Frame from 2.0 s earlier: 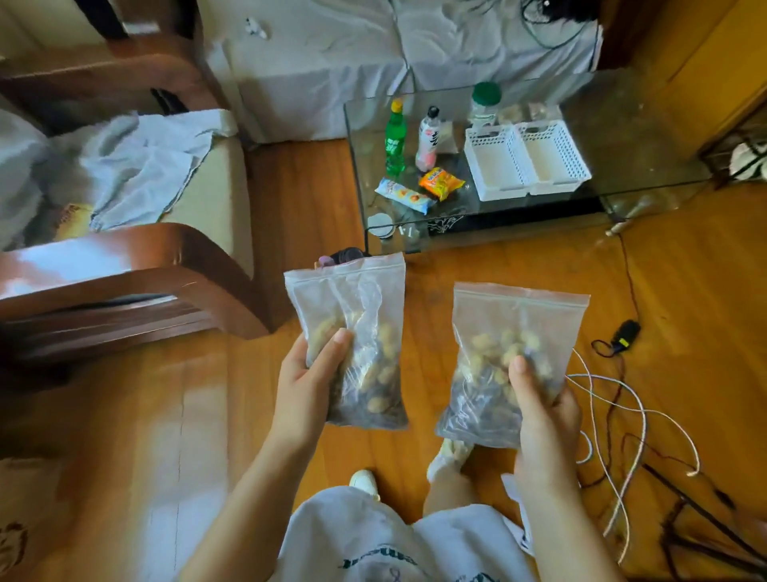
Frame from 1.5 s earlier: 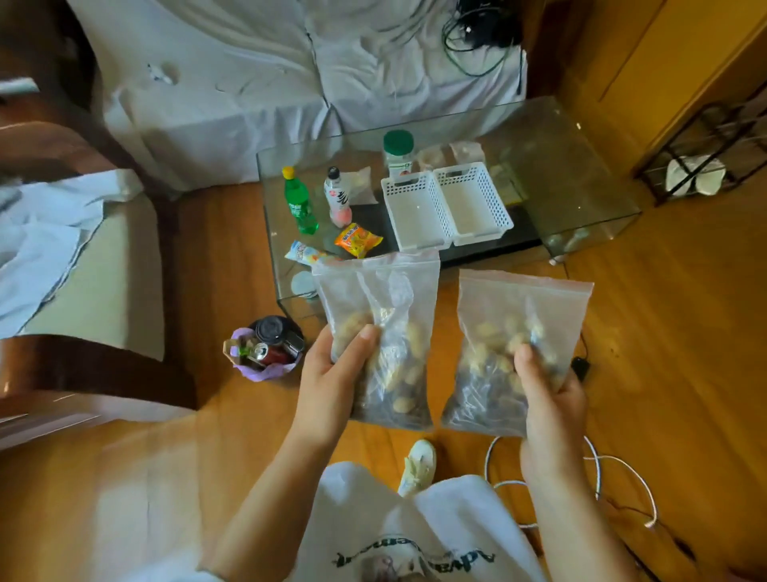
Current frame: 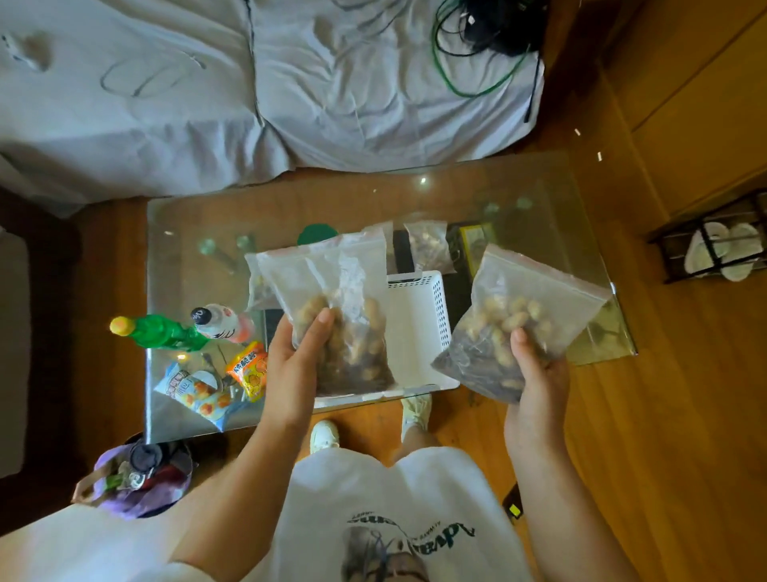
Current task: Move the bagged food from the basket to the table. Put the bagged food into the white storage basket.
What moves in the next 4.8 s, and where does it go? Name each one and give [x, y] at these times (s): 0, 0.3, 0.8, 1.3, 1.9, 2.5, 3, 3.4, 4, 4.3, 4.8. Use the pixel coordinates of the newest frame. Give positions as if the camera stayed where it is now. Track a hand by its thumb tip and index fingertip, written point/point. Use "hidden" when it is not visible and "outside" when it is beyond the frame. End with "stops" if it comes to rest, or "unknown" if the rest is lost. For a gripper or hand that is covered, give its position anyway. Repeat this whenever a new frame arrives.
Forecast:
clear zip bag of nuts: [333, 318] [383, 293] [402, 326] [405, 320] [399, 320] [417, 295] [403, 288] [396, 278] [397, 272] [397, 267] [394, 274]
clear zip bag of nuts: [515, 326] [482, 306] [432, 320] [426, 320] [431, 319] [407, 320] [394, 316] [393, 305] [388, 310] [385, 307] [398, 307]
left hand: [325, 313]/[333, 302] [384, 302]/[382, 294] [399, 339]/[392, 331] [407, 328]/[411, 326] [393, 328]/[398, 336] [408, 282]/[406, 286] [383, 278]/[384, 277] [378, 267]/[379, 269] [376, 263]/[377, 266] [375, 259]/[375, 261] [376, 226]/[376, 212]
right hand: [509, 329]/[523, 310] [472, 308]/[490, 297] [439, 333]/[446, 321] [428, 325]/[427, 334] [441, 325]/[442, 331] [420, 320]/[412, 318] [403, 311]/[395, 314] [407, 294]/[400, 291] [393, 325]/[380, 295] [387, 316]/[380, 284] [423, 231]/[421, 215]

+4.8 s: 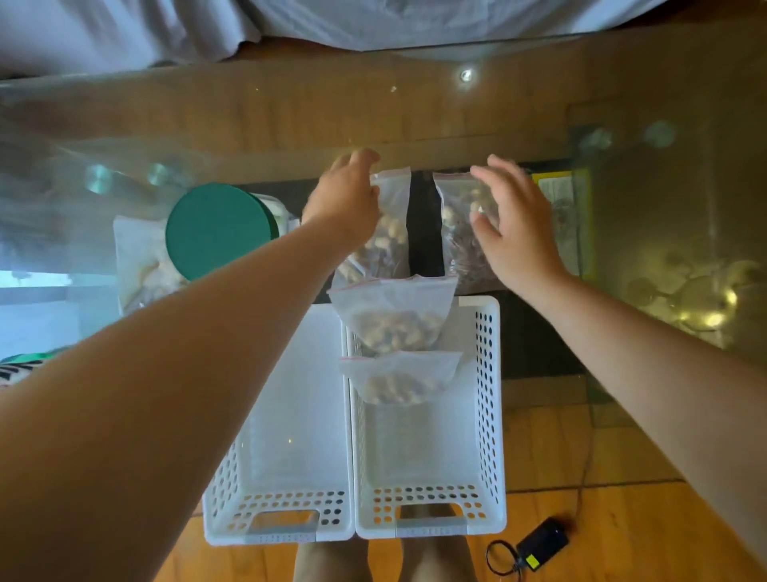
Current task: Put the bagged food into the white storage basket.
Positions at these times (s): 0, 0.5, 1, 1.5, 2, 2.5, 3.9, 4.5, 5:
clear zip bag of nuts: [383, 234] [370, 235] [395, 221] [391, 217] [408, 212] [395, 199] [432, 506] [412, 483] [404, 471]
clear zip bag of nuts: [465, 230] [480, 240] [500, 235] [507, 227] [511, 224] [536, 236] [393, 445] [400, 431] [400, 431]
left hand: [370, 185]/[374, 149] [346, 188]/[354, 188] [389, 222]/[381, 205] [382, 181]/[375, 184] [380, 198]/[365, 213] [356, 174]/[352, 191] [410, 519]/[423, 500] [384, 482]/[371, 455] [384, 520]/[350, 438]
right hand: [475, 206]/[474, 165] [485, 184]/[481, 159] [526, 218]/[520, 214] [543, 210]/[540, 218] [542, 203]/[546, 229] [574, 229]/[568, 241] [406, 448]/[400, 447] [443, 438]/[430, 414] [438, 435]/[424, 421]

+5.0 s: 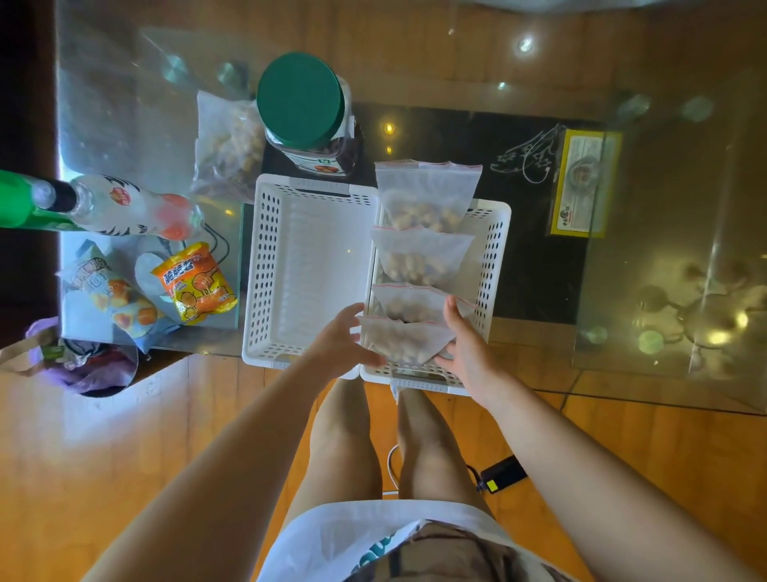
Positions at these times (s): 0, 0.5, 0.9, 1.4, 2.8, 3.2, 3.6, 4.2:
clear zip bag of nuts: [228, 145] [228, 145] [217, 146] [251, 165] [548, 301] [537, 304] [538, 307] [547, 315]
left hand: [384, 363]/[365, 308] [257, 281]/[251, 249] [253, 266]/[261, 242] [244, 247]/[264, 241] [484, 304]/[500, 278] [488, 312]/[496, 288] [483, 318]/[486, 293] [467, 315]/[462, 291]
right hand: [440, 296]/[429, 297] [322, 262]/[315, 233] [199, 124]/[199, 102] [245, 100]/[261, 95] [597, 304]/[598, 290] [572, 300]/[572, 289] [589, 309]/[594, 286] [581, 311]/[579, 324]

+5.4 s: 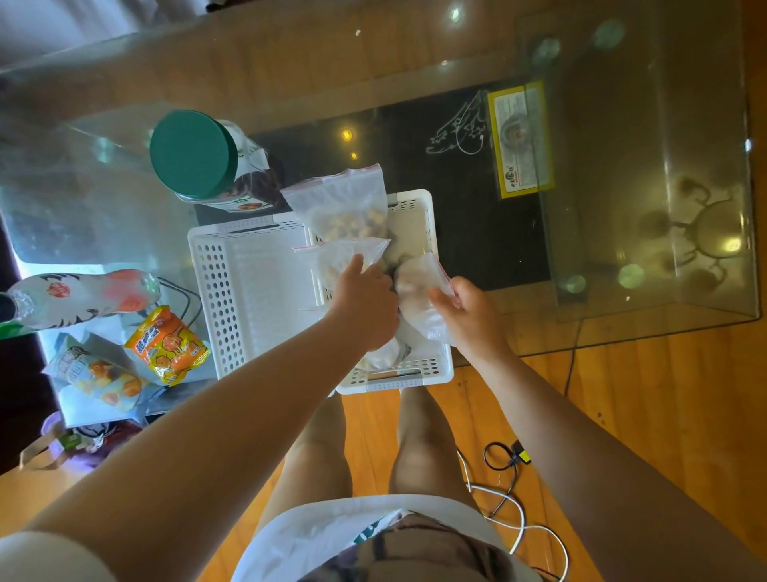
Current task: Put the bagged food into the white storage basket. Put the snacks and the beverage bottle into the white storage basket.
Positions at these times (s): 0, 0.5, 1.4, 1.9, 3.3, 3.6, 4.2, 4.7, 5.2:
clear zip bag of nuts: [423, 295] [431, 297] [457, 286] stops
orange snack packet: [167, 344] [167, 344] [167, 344] [161, 348] [267, 337] [279, 318] [282, 307] [284, 310] [273, 310]
light blue snack packet: [98, 373] [98, 373] [98, 373] [98, 373] [159, 370] [211, 310] [221, 294] [223, 294] [214, 300]
left hand: [401, 307]/[390, 294] [384, 336]/[379, 289] [302, 296]/[307, 289] [101, 409]/[96, 409] [192, 403]/[185, 385] [234, 340]/[220, 339] [236, 335]/[236, 320] [254, 349]/[244, 308] [245, 348]/[237, 309]
right hand: [427, 286]/[436, 303] [460, 293]/[469, 287] [351, 306]/[341, 285] [144, 367]/[161, 325] [244, 353]/[272, 318] [265, 331]/[291, 303] [281, 313]/[308, 269] [275, 348]/[286, 293] [260, 334]/[281, 287]

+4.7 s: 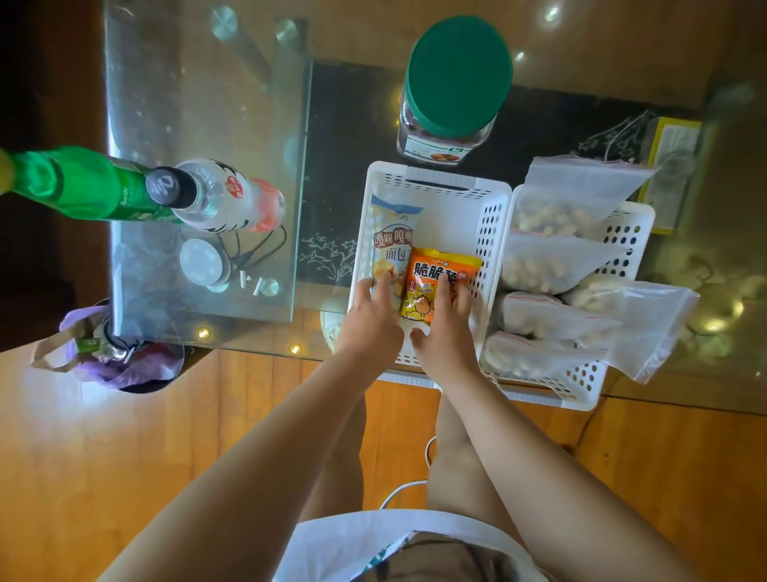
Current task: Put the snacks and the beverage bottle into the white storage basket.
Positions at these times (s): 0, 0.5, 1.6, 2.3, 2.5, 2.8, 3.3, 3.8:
orange snack packet: [439, 286] [437, 283] [423, 281] stops
light blue snack packet: [392, 248] [389, 253] [363, 255] stops
clear jar with green lid: [453, 89] [453, 89] [446, 72] [257, 336] [242, 319] [244, 295] [255, 301] [255, 301]
pink and white drink bottle with black cap: [218, 197] [218, 197] [262, 196] [314, 193] [314, 193] [314, 193] [310, 193] [313, 223]
green soda bottle with yellow cap: [81, 184] [81, 184] [81, 184] [81, 184] [81, 184] [73, 182] [141, 182] [215, 218]
left hand: [392, 317]/[387, 268] [393, 315]/[385, 267] [261, 174]/[250, 145] [247, 205]/[247, 192] [161, 259]/[145, 242] [84, 199]/[66, 155] [137, 180]/[125, 143] [223, 241]/[220, 187]
right hand: [414, 323]/[443, 267] [413, 304]/[440, 258] [439, 142]/outside [239, 402]/[289, 258] [229, 371]/[257, 262] [232, 339]/[260, 250] [265, 202]/[289, 146] [271, 248]/[284, 193]

